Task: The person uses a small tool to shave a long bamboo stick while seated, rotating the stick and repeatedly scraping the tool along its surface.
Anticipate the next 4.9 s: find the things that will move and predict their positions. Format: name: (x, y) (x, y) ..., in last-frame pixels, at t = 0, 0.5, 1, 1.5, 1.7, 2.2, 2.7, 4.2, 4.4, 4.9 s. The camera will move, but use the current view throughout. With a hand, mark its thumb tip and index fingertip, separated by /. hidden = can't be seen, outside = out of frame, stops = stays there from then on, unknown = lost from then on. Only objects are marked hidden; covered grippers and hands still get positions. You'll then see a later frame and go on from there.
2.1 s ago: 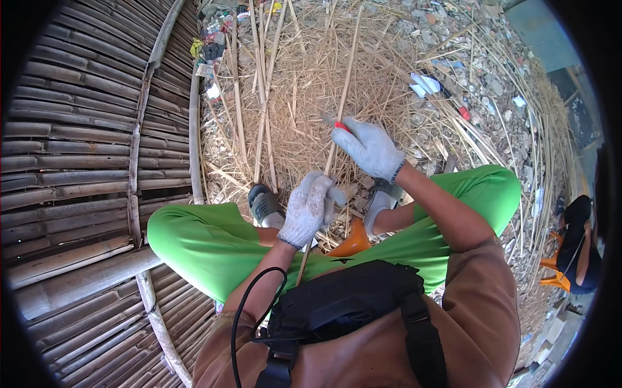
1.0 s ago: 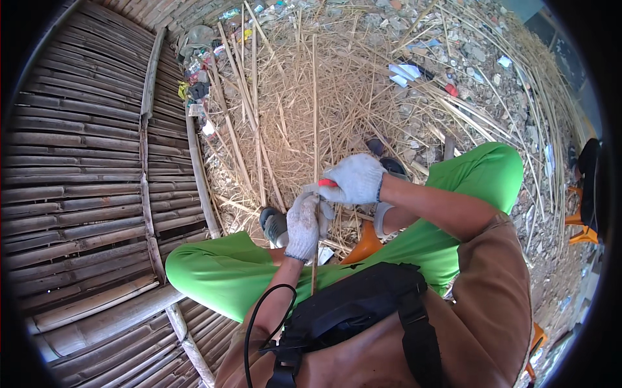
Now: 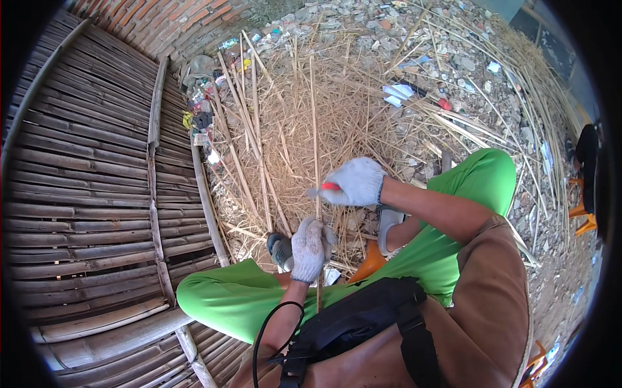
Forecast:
long bamboo stick: (317, 180) (323, 184) (319, 184) (314, 181) (314, 178) (315, 190) (321, 190) (333, 208) (337, 206) (321, 213)
small red-handled knife: (328, 186) (332, 194) (329, 197) (325, 193) (325, 190) (326, 215) (331, 175) (339, 112) (342, 122) (330, 154)
left hand: (317, 224)/(325, 223) (320, 234)/(325, 232) (317, 227)/(326, 229) (313, 227)/(323, 225) (313, 227)/(322, 226) (313, 228)/(321, 228) (320, 236)/(328, 237) (336, 223)/(342, 219) (336, 220)/(345, 220) (324, 227)/(328, 229)
right hand: (322, 190)/(343, 187) (328, 202)/(346, 198) (326, 207)/(344, 198) (323, 203)/(340, 192) (323, 195)/(340, 186) (321, 218)/(339, 210) (330, 180)/(346, 177) (328, 119)/(348, 114) (335, 129)/(352, 125) (320, 165)/(339, 163)

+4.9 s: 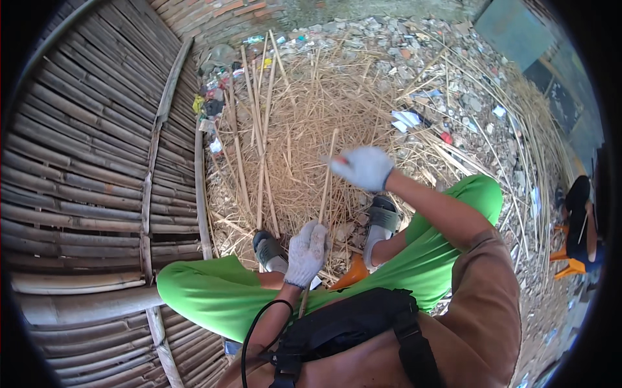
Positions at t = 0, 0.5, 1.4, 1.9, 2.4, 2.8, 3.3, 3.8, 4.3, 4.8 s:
long bamboo stick: (322, 213) (331, 213) (332, 216) (331, 219) (340, 215) (340, 215) (339, 215) (338, 213) (322, 204) (321, 209)
small red-handled knife: (341, 160) (360, 141) (367, 132) (366, 129) (380, 115) (381, 117) (378, 118) (377, 119) (337, 165) (334, 185)
left hand: (323, 227)/(324, 231) (329, 233)/(331, 233) (323, 228)/(335, 229) (326, 230)/(338, 230) (325, 229)/(337, 223) (340, 234)/(333, 222) (331, 233)/(335, 222) (331, 229)/(329, 214) (318, 209)/(320, 202) (315, 214)/(320, 209)
right hand: (331, 167)/(347, 170) (350, 139)/(363, 150) (348, 136)/(351, 142) (349, 134)/(350, 140) (365, 121)/(359, 126) (362, 120)/(364, 129) (359, 122)/(364, 133) (359, 123)/(355, 129) (331, 171)/(344, 171) (329, 193)/(344, 194)

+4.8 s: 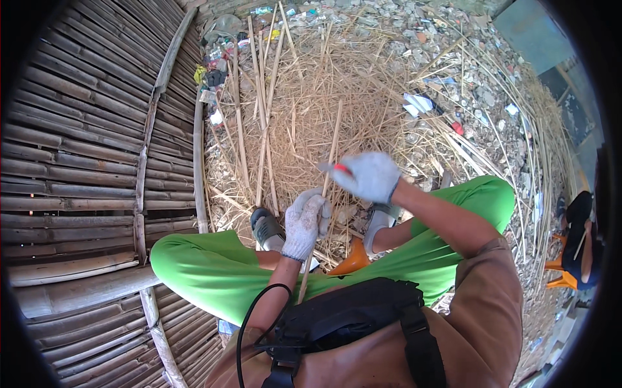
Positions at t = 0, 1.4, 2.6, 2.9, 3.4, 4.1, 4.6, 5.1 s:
long bamboo stick: (325, 192) (335, 196) (328, 186) (341, 188) (343, 190) (323, 191) (335, 188) (341, 190)
small red-handled knife: (340, 168) (367, 115) (348, 144) (377, 108) (379, 103) (344, 152) (359, 131) (379, 109)
left hand: (318, 198)/(324, 192) (333, 207)/(339, 207) (325, 211)/(326, 208) (333, 221)/(335, 217) (335, 220)/(340, 220) (320, 208)/(328, 210) (328, 221)/(328, 219) (333, 226)/(331, 223)
right hand: (334, 176)/(350, 177) (352, 122)/(359, 130) (339, 150)/(356, 153) (364, 108)/(378, 120) (378, 102)/(388, 114) (333, 158)/(349, 163) (351, 134)/(370, 141) (369, 111)/(382, 121)

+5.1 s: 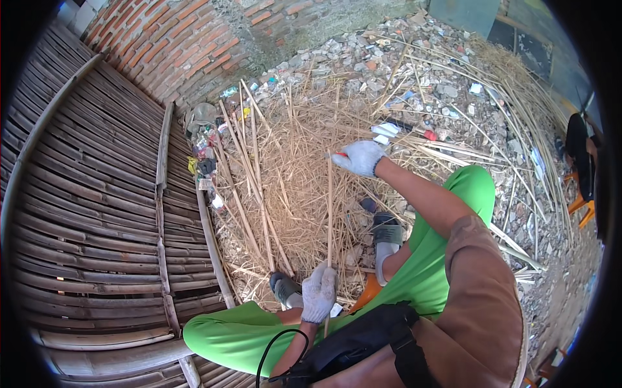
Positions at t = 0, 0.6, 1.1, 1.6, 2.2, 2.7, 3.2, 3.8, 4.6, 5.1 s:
long bamboo stick: (329, 238) (333, 245) (311, 250) (309, 252) (326, 242) (323, 243) (316, 250) (320, 239) (324, 228) (326, 229)
small red-handled knife: (341, 155) (347, 159) (338, 168) (317, 228) (364, 134) (326, 178) (320, 191) (326, 161) (335, 144) (340, 143)
left hand: (330, 269)/(331, 268) (333, 268)/(332, 266) (309, 266)/(317, 263) (313, 269)/(318, 264) (329, 272)/(332, 269) (322, 270)/(329, 266) (319, 255)/(317, 247) (329, 259)/(320, 247) (321, 262)/(333, 257) (324, 255)/(331, 246)
right hand: (332, 161)/(349, 164) (339, 164)/(357, 164) (330, 172)/(343, 173) (311, 237)/(328, 230) (352, 135)/(364, 141) (313, 190)/(327, 194) (304, 208)/(320, 208) (309, 175)/(323, 182) (316, 152)/(325, 163) (318, 154)/(332, 163)

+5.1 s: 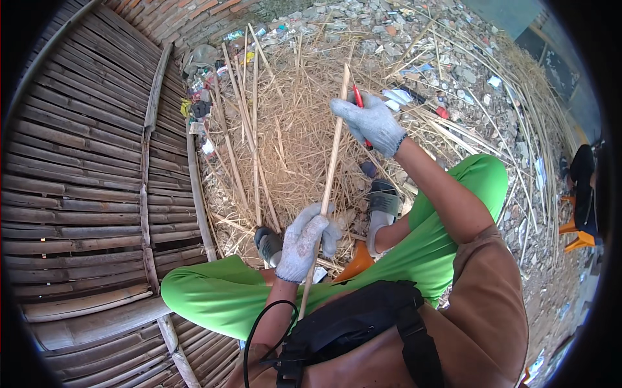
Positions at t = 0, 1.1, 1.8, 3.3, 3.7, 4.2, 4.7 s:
long bamboo stick: (328, 189) (336, 192) (337, 190) (331, 189) (329, 190) (340, 177) (338, 176)
small red-handled knife: (358, 97) (370, 89) (369, 91) (359, 100) (354, 103) (366, 79) (360, 87)
left hand: (322, 218)/(330, 208) (321, 231)/(328, 222) (331, 227)/(326, 212) (308, 219)/(319, 205) (327, 224)/(324, 209) (330, 229)/(331, 219) (328, 229)/(333, 221)
right hand: (331, 105)/(345, 117) (346, 92)/(353, 102) (348, 93)/(351, 100) (334, 107)/(347, 113) (333, 111)/(343, 117) (346, 88)/(350, 94) (342, 91)/(349, 96)

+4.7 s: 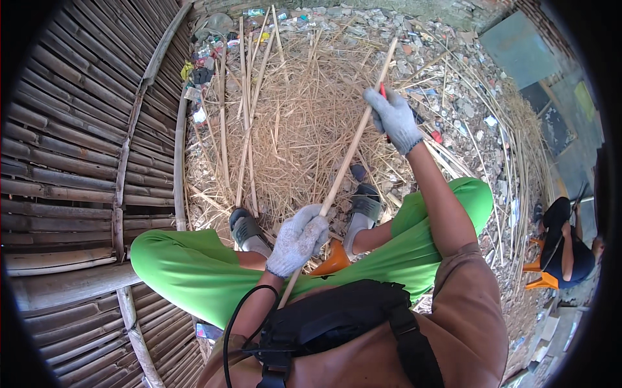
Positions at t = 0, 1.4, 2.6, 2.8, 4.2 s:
long bamboo stick: (343, 170) (340, 161) (309, 164) (326, 161) (315, 173)
small red-handled knife: (383, 93) (377, 101) (315, 182) (351, 115) (333, 146)
left hand: (323, 220)/(327, 213) (314, 230)/(314, 215) (294, 211)/(308, 208) (303, 223)/(315, 222) (302, 219)/(303, 208)
right hand: (366, 92)/(368, 99) (369, 104)/(375, 108) (311, 187)/(327, 181) (347, 120)/(360, 123) (326, 152)/(347, 156)

